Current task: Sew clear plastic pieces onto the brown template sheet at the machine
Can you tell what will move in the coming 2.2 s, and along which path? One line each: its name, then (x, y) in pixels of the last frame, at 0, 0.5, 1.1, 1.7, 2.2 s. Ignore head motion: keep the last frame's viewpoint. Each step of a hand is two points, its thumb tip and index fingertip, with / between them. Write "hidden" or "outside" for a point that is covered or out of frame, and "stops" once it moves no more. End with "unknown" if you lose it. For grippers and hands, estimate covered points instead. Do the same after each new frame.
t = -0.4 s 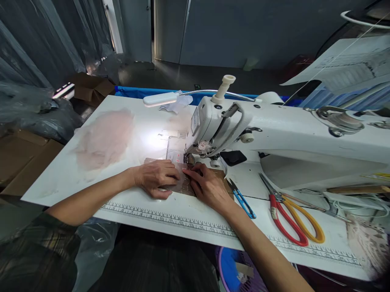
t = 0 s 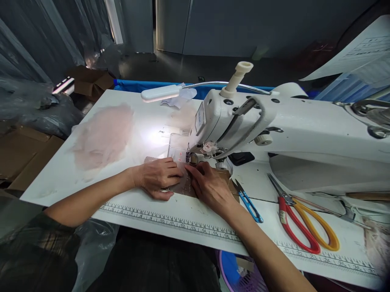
clear plastic piece: (179, 153) (178, 152) (179, 151) (178, 146) (179, 145)
left hand: (172, 192)/(177, 186) (179, 190)/(178, 177) (183, 186)/(180, 168) (183, 183)/(184, 161) (183, 181)/(184, 158)
right hand: (195, 176)/(186, 166) (194, 176)/(185, 165) (194, 174)/(187, 165) (205, 167)/(197, 167) (203, 166)/(207, 164)

